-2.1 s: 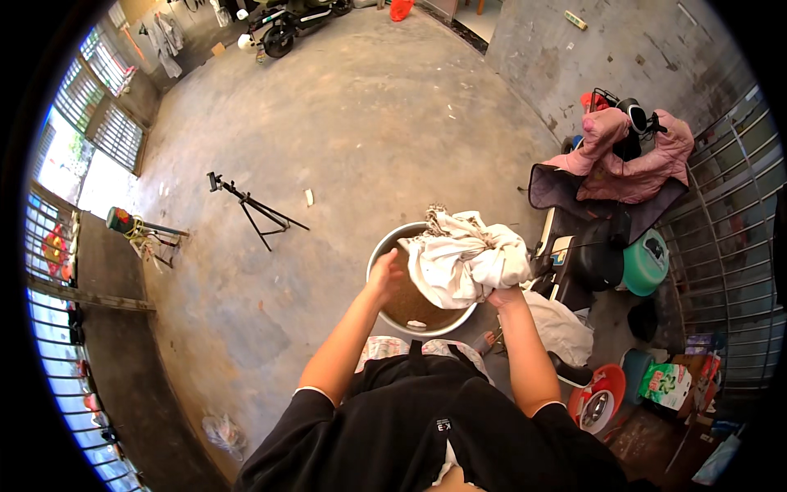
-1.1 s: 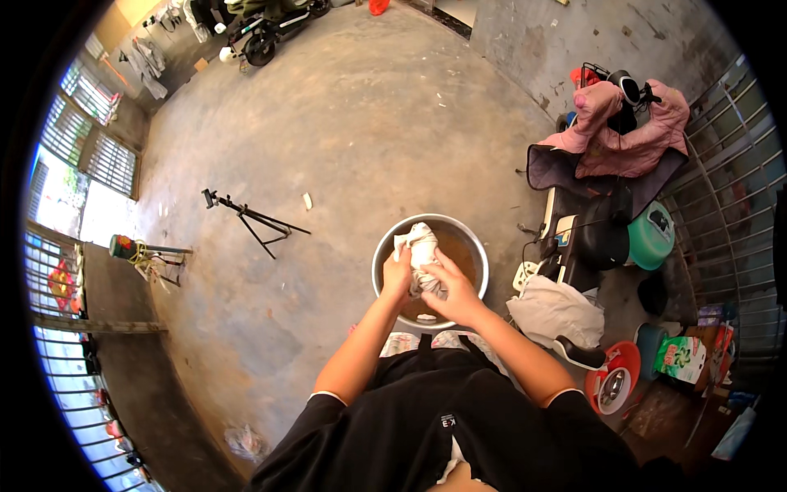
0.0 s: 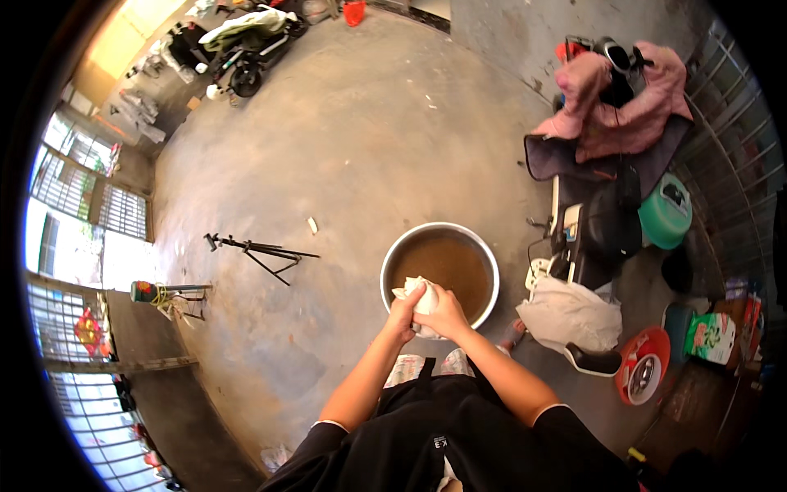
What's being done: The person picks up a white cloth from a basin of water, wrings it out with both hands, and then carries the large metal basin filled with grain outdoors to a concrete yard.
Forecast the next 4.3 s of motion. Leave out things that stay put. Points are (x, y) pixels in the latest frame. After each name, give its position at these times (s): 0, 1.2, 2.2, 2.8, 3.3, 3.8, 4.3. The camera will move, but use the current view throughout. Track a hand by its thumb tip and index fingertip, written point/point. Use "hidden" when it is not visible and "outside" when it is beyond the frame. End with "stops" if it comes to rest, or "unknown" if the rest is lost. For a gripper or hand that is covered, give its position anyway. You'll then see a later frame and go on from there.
white cloth: (421, 303) (410, 342) (425, 339) (421, 329) (414, 330) stops
small white strip: (440, 328) (440, 328) (435, 313) hidden hidden hidden hidden
left hand: (421, 282)/(426, 283) (407, 328)/(402, 327) (423, 326)/(422, 324) (416, 317)/(419, 319) (406, 317)/(410, 319) stops
right hand: (413, 314)/(426, 285) (455, 342)/(452, 342) (434, 318)/(437, 316) (436, 312)/(439, 316) (443, 288)/(443, 288) (440, 292)/(450, 281) (442, 290)/(436, 284)

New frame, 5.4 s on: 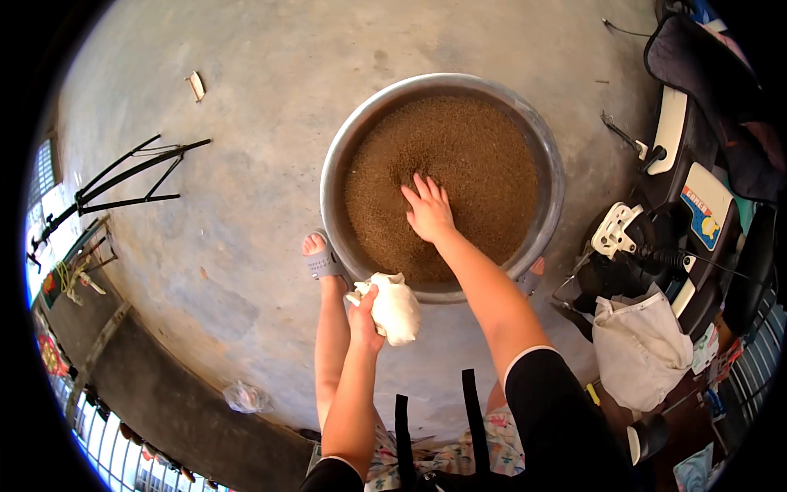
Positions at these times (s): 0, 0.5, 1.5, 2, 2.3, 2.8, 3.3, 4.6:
white cloth: (392, 307) (370, 299) (315, 288) (138, 447) hidden hidden hidden hidden
large metal basin of grain: (443, 187) (443, 187) (451, 216) (141, 475) hidden hidden hidden hidden
left hand: (374, 284)/(378, 278) (350, 277)/(354, 270) (269, 285)/(284, 268) (107, 433)/(101, 411) unknown
right hand: (413, 208)/(410, 182) (489, 222)/(490, 218) (594, 208)/(591, 218) unknown

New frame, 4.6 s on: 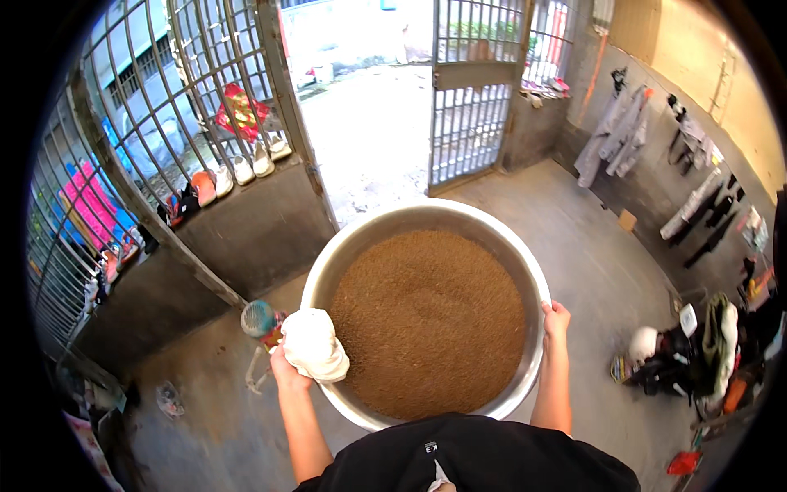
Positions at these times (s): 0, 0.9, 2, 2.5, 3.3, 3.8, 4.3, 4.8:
white cloth: (315, 344) (317, 173) (324, 119) (348, 91) (395, 70) (416, 66) (437, 62) (457, 71)
large metal basin of grain: (425, 317) (386, 168) (371, 118) (389, 99) (425, 83) (441, 78) (458, 75) (474, 85)
left hand: (283, 331)/(297, 320) (299, 166)/(308, 163) (312, 113)/(318, 114) (341, 85)/(346, 86) (391, 64)/(396, 66) (413, 61)/(418, 63) (435, 57)/(439, 60) (456, 67)/(459, 70)
right hand: (543, 297)/(544, 296) (469, 153)/(471, 155) (426, 107)/(429, 109) (437, 102)/(440, 104) (463, 89)/(466, 92) (473, 83)/(476, 86) (484, 82)/(486, 85) (496, 93)/(496, 97)

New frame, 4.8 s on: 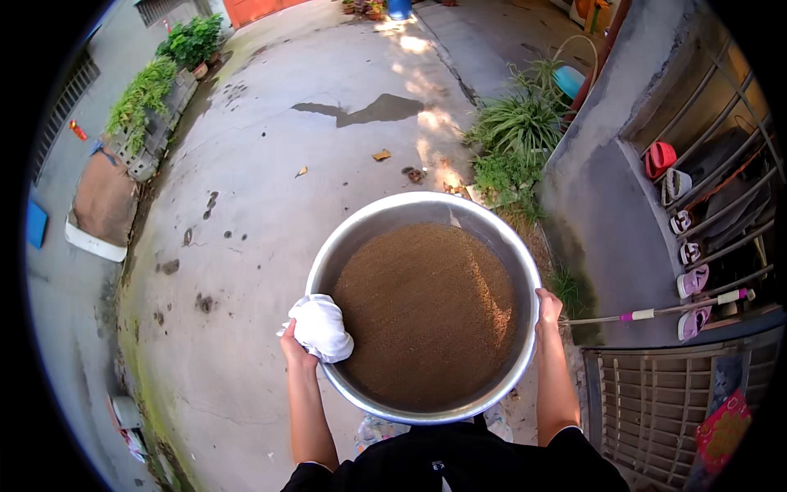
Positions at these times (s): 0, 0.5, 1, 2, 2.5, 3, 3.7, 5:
white cloth: (321, 328) (340, 322) (363, 327) (389, 346) (400, 356) (402, 360) hidden (400, 361)
large metal basin of grain: (423, 307) (407, 315) (423, 316) (428, 286) stops
left hand: (293, 317)/(307, 305) (322, 312)/(332, 309) (349, 316)/(355, 315) (370, 340)/(378, 337) (382, 351)/(392, 350) (384, 354)/(394, 354) unknown
right hand: (536, 288)/(534, 289) (491, 319)/(484, 321) (494, 317)/(489, 318) (449, 301)/(464, 290) (409, 279)/(412, 275) (412, 282)/(411, 284) (417, 289)/(414, 290) (385, 332)/(382, 329)

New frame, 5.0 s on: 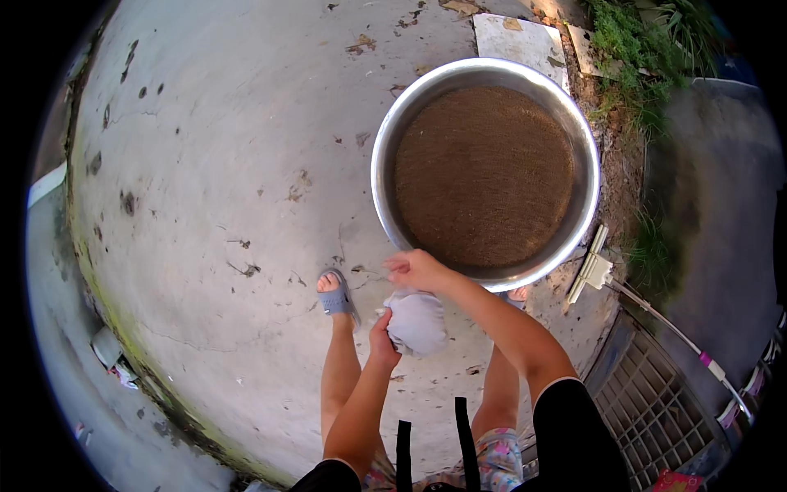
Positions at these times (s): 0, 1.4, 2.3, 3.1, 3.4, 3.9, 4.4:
white cloth: (416, 321) hidden hidden hidden (414, 306) (411, 305) (407, 311)
right hand: (392, 268)/(387, 256) (503, 135)/(507, 132) (498, 150)/(497, 151) (486, 169)/(485, 171) (465, 168)/(460, 169) (463, 181)/(458, 181) (460, 187)/(458, 189)

